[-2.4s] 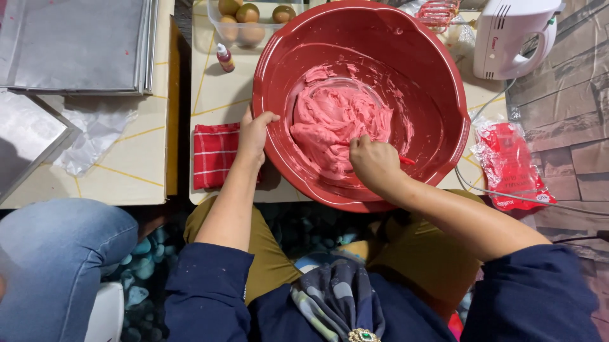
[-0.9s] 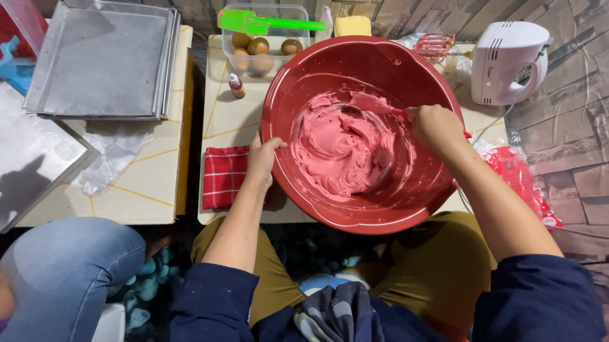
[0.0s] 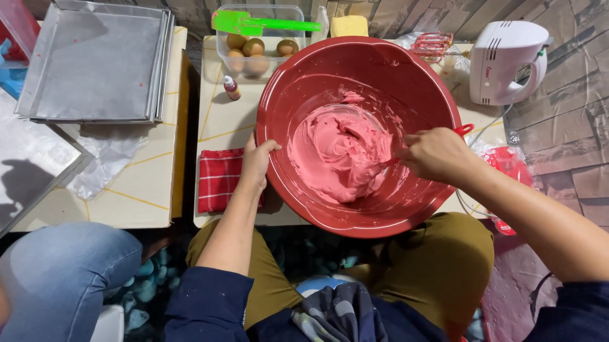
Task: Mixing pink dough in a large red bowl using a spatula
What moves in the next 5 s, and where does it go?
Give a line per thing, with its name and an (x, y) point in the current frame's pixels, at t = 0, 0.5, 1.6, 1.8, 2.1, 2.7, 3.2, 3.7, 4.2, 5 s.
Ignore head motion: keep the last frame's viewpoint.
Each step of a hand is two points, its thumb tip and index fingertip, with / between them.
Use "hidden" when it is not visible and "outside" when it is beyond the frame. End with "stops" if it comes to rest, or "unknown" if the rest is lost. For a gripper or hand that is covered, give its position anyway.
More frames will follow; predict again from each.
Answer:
red spatula: (402, 158) (385, 143) (378, 137) (400, 128) (380, 173) (421, 142) (360, 95) (366, 136) (413, 97) (428, 174)
right hand: (400, 160)/(411, 161) (380, 150)/(374, 141) (376, 141)/(376, 131) (412, 132)/(410, 128) (390, 187)/(378, 176) (436, 154)/(439, 153) (365, 97)/(365, 97) (364, 143)/(359, 145) (415, 95)/(416, 96) (446, 178)/(448, 177)

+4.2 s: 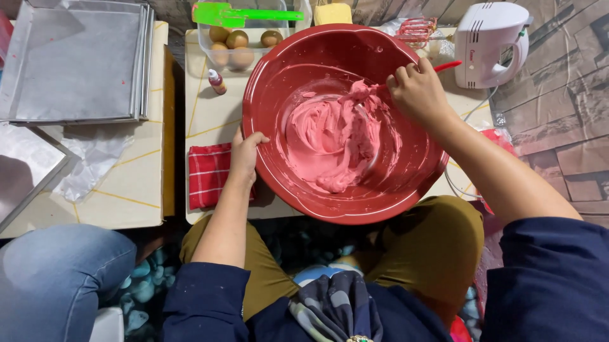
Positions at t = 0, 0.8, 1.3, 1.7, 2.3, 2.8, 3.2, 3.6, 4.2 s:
red spatula: (398, 82) (416, 158) (348, 142) (392, 114) (381, 123) (390, 136) (396, 119) (399, 125) (366, 116)
right hand: (400, 80)/(401, 81) (434, 160)/(436, 159) (357, 152)/(356, 148) (413, 145)/(411, 135) (403, 153)/(400, 136) (407, 160)/(406, 148) (412, 142)/(411, 135) (414, 146)/(414, 142) (377, 135)/(375, 133)

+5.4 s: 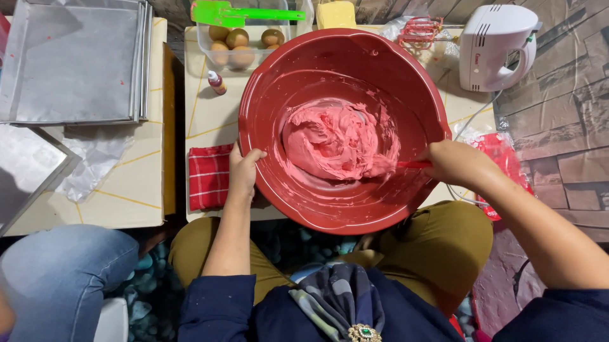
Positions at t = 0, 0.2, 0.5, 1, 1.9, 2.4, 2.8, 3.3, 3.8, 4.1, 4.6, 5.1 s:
red spatula: (411, 165) (383, 165) (373, 145) (370, 165) (352, 134) (399, 156) (394, 126) (342, 126) (383, 164) (402, 122) (387, 168) (364, 146)
right hand: (425, 177)/(420, 170) (391, 177)/(387, 167) (375, 155)/(373, 142) (386, 176)/(382, 170) (375, 150)/(364, 139) (433, 170)/(422, 163) (406, 139)/(406, 136) (361, 136)/(353, 131) (419, 174)/(407, 166) (425, 138)/(418, 124) (399, 180)/(396, 173) (376, 160)/(372, 147)

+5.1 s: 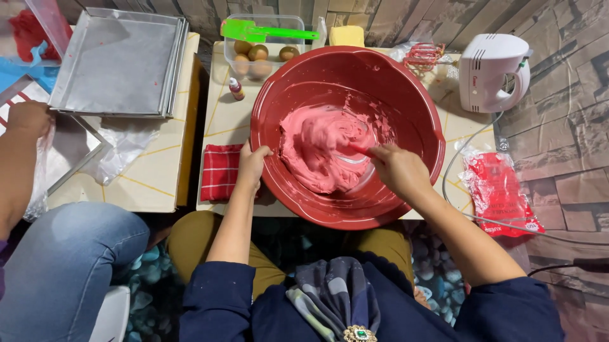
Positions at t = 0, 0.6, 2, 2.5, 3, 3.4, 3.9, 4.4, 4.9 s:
red spatula: (364, 150) (374, 144) (379, 139) (364, 167) (399, 148) (377, 143) (397, 156) (362, 111) (354, 152)
right hand: (374, 163)/(371, 152) (397, 153)/(386, 144) (398, 155)/(389, 143) (386, 182)/(374, 171) (428, 171)/(416, 153) (394, 155)/(389, 150) (424, 173)/(414, 164) (368, 115)/(364, 116) (345, 156)/(343, 155)

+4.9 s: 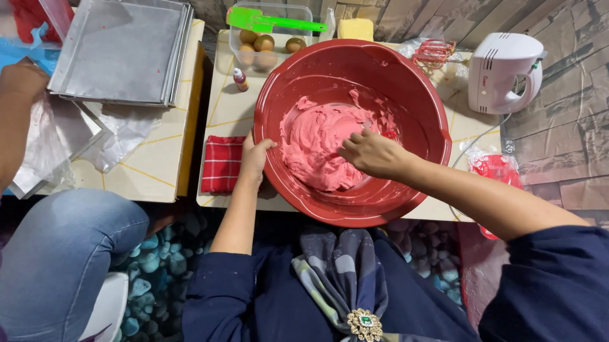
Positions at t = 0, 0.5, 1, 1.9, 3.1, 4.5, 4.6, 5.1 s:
red spatula: (360, 152) (416, 143) (351, 188) (395, 149) (385, 160) (389, 160) (392, 172) (345, 136)
left hand: (277, 146)/(270, 127) (278, 145)/(269, 126) (278, 145)/(270, 125) (269, 134)/(253, 119) (277, 126)/(269, 116) (266, 120)/(255, 109) (270, 102)/(265, 92) (285, 130)/(268, 115)
right hand: (351, 156)/(349, 154) (433, 149)/(430, 148) (361, 194)/(359, 190) (409, 161)/(408, 150) (402, 171)/(398, 164) (409, 163)/(402, 156) (402, 177)/(398, 173) (360, 146)/(355, 144)

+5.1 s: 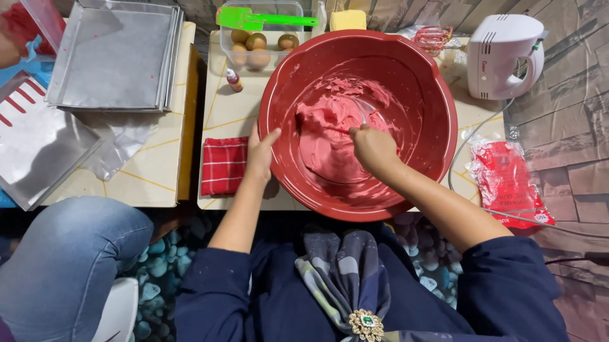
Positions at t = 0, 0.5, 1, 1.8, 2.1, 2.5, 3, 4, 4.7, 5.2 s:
large red mixing bowl: (357, 125) (369, 135) (357, 130) (359, 127) (358, 129) (354, 130) stops
red spatula: (344, 131) (401, 184) (336, 137) (337, 143) (359, 175) (334, 128) (333, 132) (334, 143) (340, 132) (347, 150)
left hand: (282, 128)/(264, 114) (276, 111)/(273, 100) (280, 134)/(262, 120) (286, 97)/(275, 78) (285, 100)/(275, 83) (278, 125)/(260, 111) (280, 139)/(259, 129) (276, 89)/(272, 82) (278, 91)/(275, 84) (275, 94)/(272, 88)
right hand: (359, 141)/(354, 139) (411, 187)/(408, 187) (348, 149)/(347, 148) (357, 153)/(351, 149) (371, 180)/(366, 179) (352, 138)/(348, 137) (351, 141)/(345, 141) (349, 153)/(345, 153) (359, 144)/(356, 143) (367, 157)/(366, 162)

